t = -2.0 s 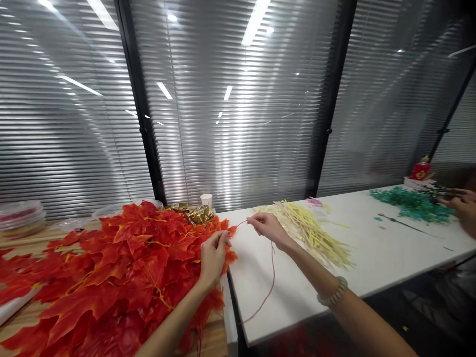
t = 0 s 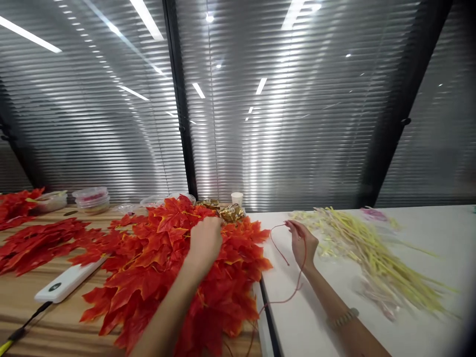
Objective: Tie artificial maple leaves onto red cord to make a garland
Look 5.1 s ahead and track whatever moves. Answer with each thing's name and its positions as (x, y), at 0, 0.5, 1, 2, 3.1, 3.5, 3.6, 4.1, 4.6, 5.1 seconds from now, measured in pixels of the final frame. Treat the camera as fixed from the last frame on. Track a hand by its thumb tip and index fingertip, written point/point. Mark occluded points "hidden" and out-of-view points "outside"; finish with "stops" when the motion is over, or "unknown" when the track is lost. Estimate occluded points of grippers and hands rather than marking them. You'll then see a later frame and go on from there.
red cord: (290, 297) (282, 300) (276, 301) (269, 302) (268, 302) (286, 303) (285, 306) (281, 292) stops
red maple leaf sprig: hidden hidden hidden hidden (233, 212) (253, 230) (252, 233) (257, 240) stops
pile of red maple leaves: (182, 273) (182, 273) (182, 273) (184, 253) (178, 249) stops
left hand: (214, 228)/(220, 228) (192, 245)/(195, 244) (196, 183)/(193, 187) (194, 264)/(192, 269) (232, 213)/(230, 221) (252, 237)/(251, 232) (253, 240)/(251, 233) (260, 245)/(255, 239) (262, 247)/(259, 242) (261, 247)/(259, 242)
right hand: (291, 225)/(288, 223) (292, 226)/(288, 223) (289, 226)/(286, 224) (285, 228)/(282, 227) (286, 227)/(282, 227) (282, 226)/(280, 225) (277, 228)/(275, 226) (268, 234)/(267, 233) (265, 238)/(265, 236) (265, 239)/(265, 237)

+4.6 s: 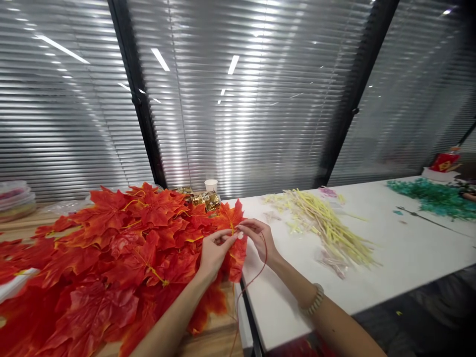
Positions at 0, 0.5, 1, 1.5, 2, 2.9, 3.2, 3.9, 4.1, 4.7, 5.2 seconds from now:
red cord: (254, 278) (254, 278) (254, 278) (253, 280) (251, 283) (250, 286) (248, 286) (247, 284) (247, 283) (248, 285) (244, 287)
right hand: (241, 227)/(240, 225) (240, 228)/(240, 225) (241, 229)/(241, 226) (239, 230)/(239, 229) (238, 232)/(237, 230) (237, 234)/(238, 231) stops

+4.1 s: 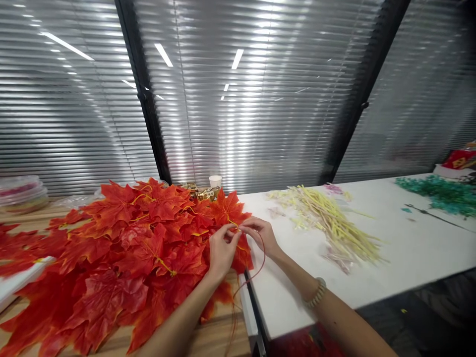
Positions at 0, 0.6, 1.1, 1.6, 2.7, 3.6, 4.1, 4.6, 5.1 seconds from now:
red cord: (253, 277) (253, 278) (250, 280) (247, 282) (266, 270) (238, 285) (236, 281) (234, 283) (235, 286)
red maple leaf sprig: (234, 227) (236, 228) (237, 227) (236, 226) (277, 197) (249, 203) (255, 201) (260, 208) (282, 200)
left hand: (240, 233)/(238, 228) (239, 233)/(238, 228) (239, 233)/(239, 228) (237, 232)/(238, 223) (265, 284)/(273, 269) (241, 232)/(237, 223) (238, 232)/(235, 223) (241, 233)/(239, 225) (243, 237)/(241, 228)
right hand: (241, 229)/(241, 230) (240, 231)/(240, 229) (242, 229)/(240, 229) (241, 229)/(241, 226) (274, 203)/(274, 205) (273, 214)/(267, 207) (265, 215)/(261, 201) (265, 214)/(260, 210) (271, 210)/(274, 201)

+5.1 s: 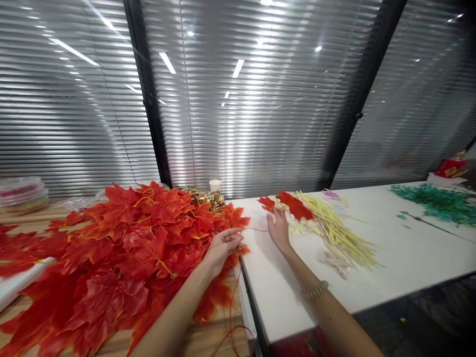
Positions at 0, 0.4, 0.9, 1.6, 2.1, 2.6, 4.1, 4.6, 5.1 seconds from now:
red cord: (234, 290) (235, 288) (235, 285) (232, 277) (242, 280) (241, 280) stops
red maple leaf sprig: (281, 205) (274, 219) (296, 249) stops
red maple leaf sprig: hidden hidden hidden hidden hidden hidden hidden (213, 221) (205, 208)
left hand: (243, 240)/(241, 231) (242, 239)/(240, 232) (243, 238)/(240, 230) (236, 228)/(235, 228) (190, 210)/(192, 209) (189, 216)/(191, 209) (211, 217)/(212, 219) (215, 220)/(215, 217) (202, 213)/(193, 209)
right hand: (270, 215)/(273, 206) (269, 224)/(267, 225) (248, 226)/(241, 230) (248, 225)/(246, 227) (244, 229)/(241, 227) stops

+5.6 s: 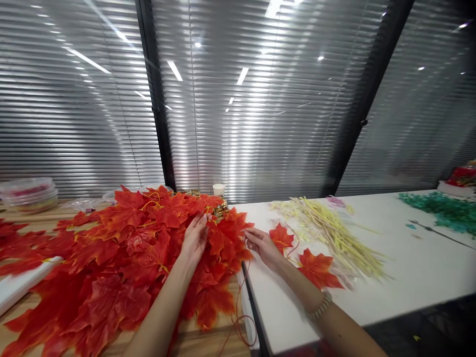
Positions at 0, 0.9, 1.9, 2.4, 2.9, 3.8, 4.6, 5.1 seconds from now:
red maple leaf sprig: (209, 216) (216, 215) (224, 221) stops
left hand: (207, 220)/(204, 214) (216, 222)/(212, 212) (221, 224)/(217, 216) (221, 224)/(217, 216) (220, 224)/(217, 217) (222, 224)/(221, 221) (224, 226)/(221, 219) (225, 228)/(221, 219)

